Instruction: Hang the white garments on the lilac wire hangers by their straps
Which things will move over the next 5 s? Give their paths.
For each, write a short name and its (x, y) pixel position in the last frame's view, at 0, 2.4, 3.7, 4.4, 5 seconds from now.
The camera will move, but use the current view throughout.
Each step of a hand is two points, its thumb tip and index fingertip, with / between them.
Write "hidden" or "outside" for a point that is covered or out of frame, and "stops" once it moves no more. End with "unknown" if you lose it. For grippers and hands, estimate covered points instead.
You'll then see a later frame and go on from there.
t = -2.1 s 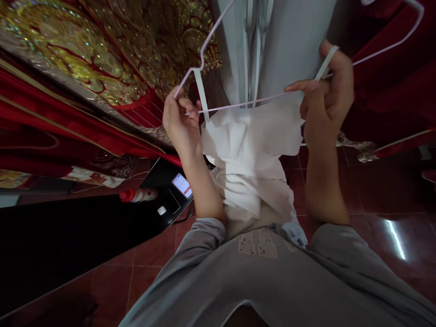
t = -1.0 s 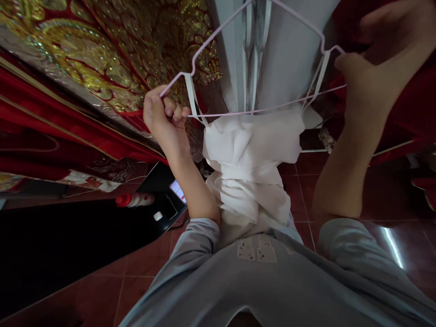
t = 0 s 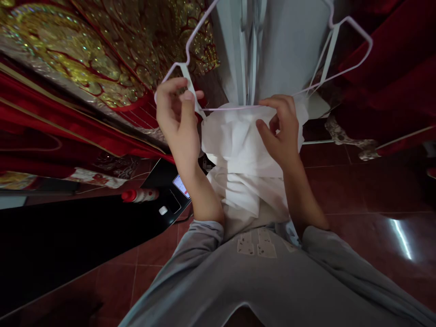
lilac wire hanger: (255, 106) (258, 104) (269, 102) (268, 103) (260, 97)
left hand: (181, 84)/(181, 85) (194, 101)/(209, 110) (151, 96)/(122, 93) (196, 87)/(165, 53) (152, 104)/(170, 99)
right hand: (258, 123)/(258, 106) (435, 54)/(413, 48) (290, 94)/(284, 100) (284, 97)/(279, 103) (299, 87)/(289, 82)

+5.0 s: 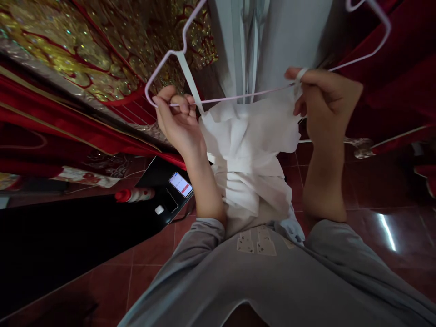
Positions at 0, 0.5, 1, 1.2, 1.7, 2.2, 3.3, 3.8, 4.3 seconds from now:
lilac wire hanger: (262, 93) (259, 96) (262, 96) (260, 100) (259, 101) (259, 99) (259, 98) (262, 98) (265, 97)
left hand: (147, 98)/(166, 92) (145, 90)/(164, 91) (151, 93)/(169, 92) (150, 91)/(170, 92) (202, 99)/(210, 114) (158, 105)/(169, 97) (181, 98)/(199, 109) (184, 98)/(200, 108) (190, 99)/(205, 110)
right hand: (303, 82)/(293, 77) (362, 29)/(364, 22) unknown

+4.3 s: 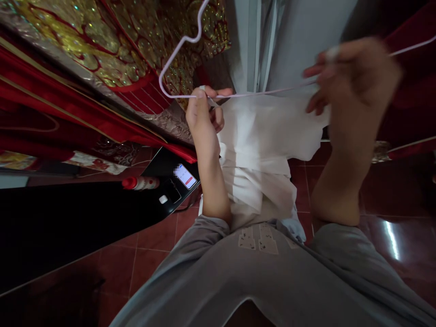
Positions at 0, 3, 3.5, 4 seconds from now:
white strappy garment: (260, 156) (259, 153) (253, 158) (251, 157)
left hand: (199, 88)/(214, 101) (184, 90)/(196, 99) (188, 95)/(206, 99) (167, 79)/(200, 70)

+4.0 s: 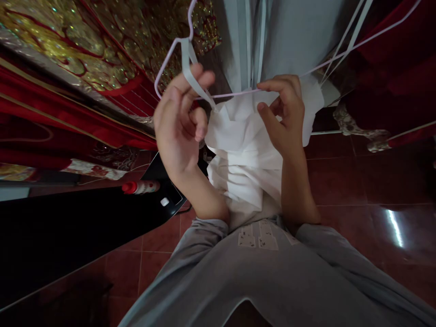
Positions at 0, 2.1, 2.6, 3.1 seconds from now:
lilac wire hanger: (267, 87) (268, 82) (277, 79) (282, 80)
white strappy garment: (247, 154) (255, 147) (256, 150) (257, 152)
left hand: (154, 79)/(187, 67) (188, 92)/(203, 102) (190, 93)/(205, 99) unknown

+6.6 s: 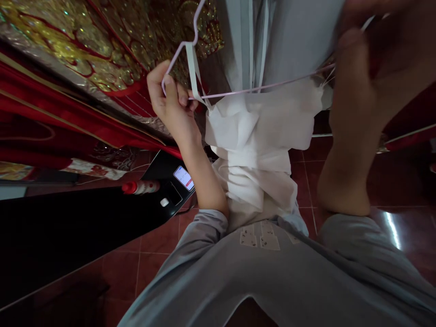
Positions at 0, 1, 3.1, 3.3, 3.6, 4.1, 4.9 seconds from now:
lilac wire hanger: (272, 85) (275, 93) (281, 85) (280, 85) (284, 83) stops
left hand: (162, 73)/(157, 62) (146, 85)/(149, 51) (196, 90)/(209, 99) (197, 92)/(210, 99) (203, 94)/(215, 97) (162, 117)/(148, 95) (165, 103)/(146, 70)

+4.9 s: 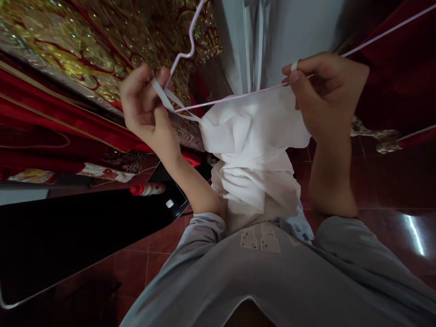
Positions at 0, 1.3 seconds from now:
left hand: (163, 110)/(144, 81) (191, 49)/(198, 61)
right hand: (291, 75)/(284, 80) (288, 81)/(282, 89)

